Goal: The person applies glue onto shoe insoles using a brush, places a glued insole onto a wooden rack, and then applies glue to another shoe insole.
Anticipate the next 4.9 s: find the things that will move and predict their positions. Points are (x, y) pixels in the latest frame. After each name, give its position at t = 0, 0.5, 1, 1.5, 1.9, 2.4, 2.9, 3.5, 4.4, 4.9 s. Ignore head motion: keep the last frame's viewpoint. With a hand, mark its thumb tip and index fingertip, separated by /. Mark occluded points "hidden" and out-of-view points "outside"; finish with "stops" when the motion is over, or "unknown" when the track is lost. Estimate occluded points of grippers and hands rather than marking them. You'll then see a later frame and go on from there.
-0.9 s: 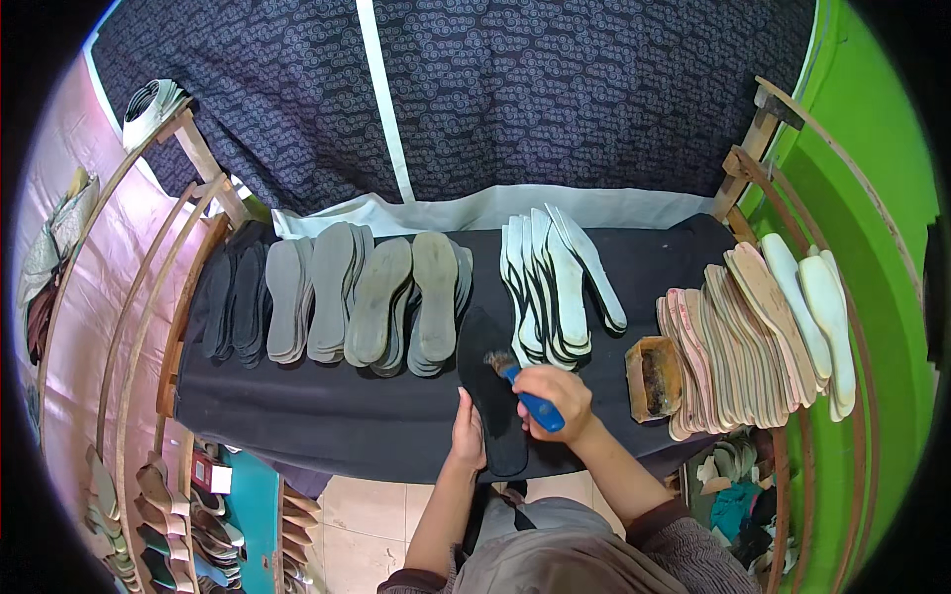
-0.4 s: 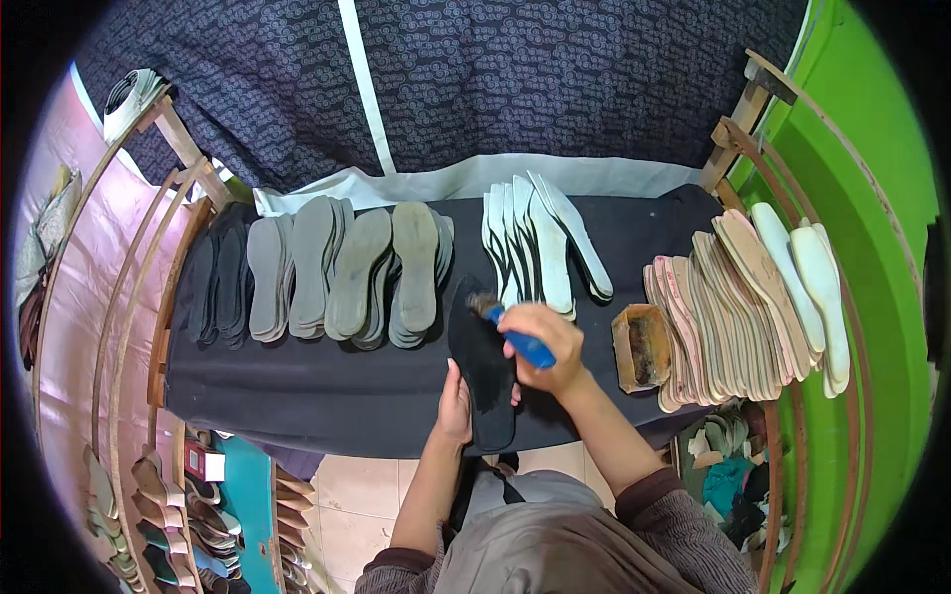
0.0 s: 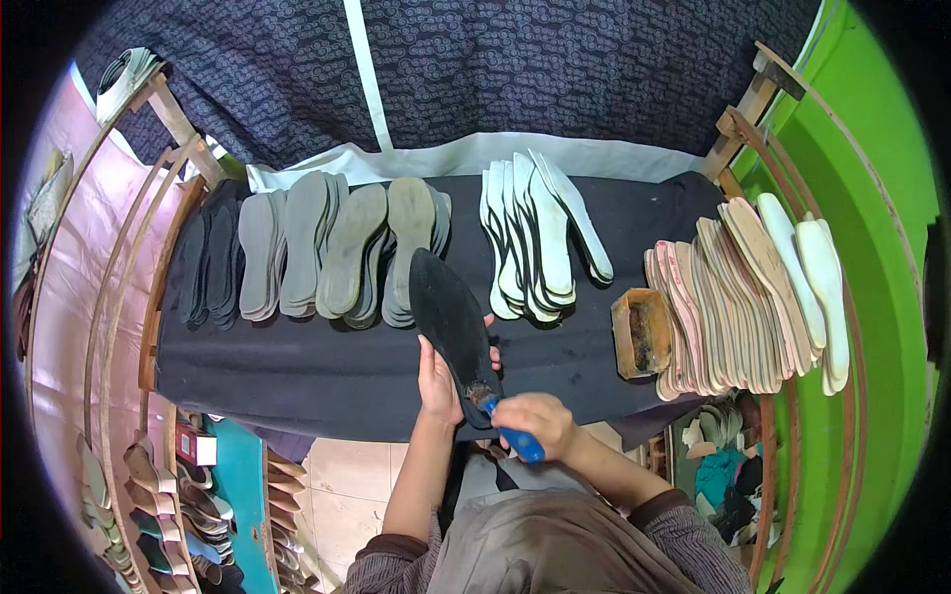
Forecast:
blue-handled glue brush: (505, 423) (502, 430) (503, 447) (509, 438) (518, 398) (510, 406) (505, 419) (518, 413) (516, 432) (537, 403)
left hand: (420, 334)/(475, 312) (417, 336)/(472, 314) (404, 337)/(455, 307) (414, 338)/(467, 311) (414, 336)/(466, 308) (414, 337)/(463, 307) (419, 337)/(474, 311) (420, 337)/(477, 311) (415, 334)/(469, 307) (415, 335)/(467, 306)
right hand: (495, 435)/(494, 419) (497, 437)/(493, 424) (500, 456)/(494, 441) (501, 453)/(500, 437) (509, 414)/(508, 400) (511, 414)/(504, 399) (512, 421)/(500, 412) (514, 415)/(511, 402) (505, 436)/(507, 419) (532, 412)/(528, 397)

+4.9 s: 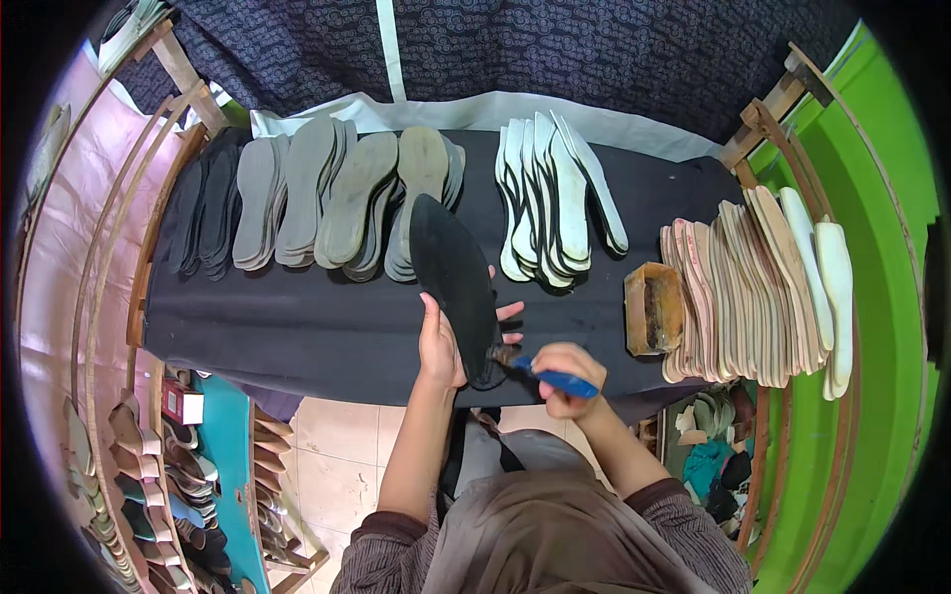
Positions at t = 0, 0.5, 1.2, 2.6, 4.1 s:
black shoe insole: (461, 288) (458, 293) (443, 294) (437, 292) (476, 306)
blue-handled glue brush: (544, 373) (541, 349) (512, 406) (502, 403) (662, 327)
left hand: (418, 291)/(476, 264) (416, 288)/(464, 260) (400, 292)/(453, 271) (391, 296)/(446, 272) (431, 292)/(491, 286)
right hand: (538, 382)/(536, 366) (537, 361)/(534, 344) (513, 413)/(509, 398) (501, 411)/(498, 393) (651, 342)/(669, 330)

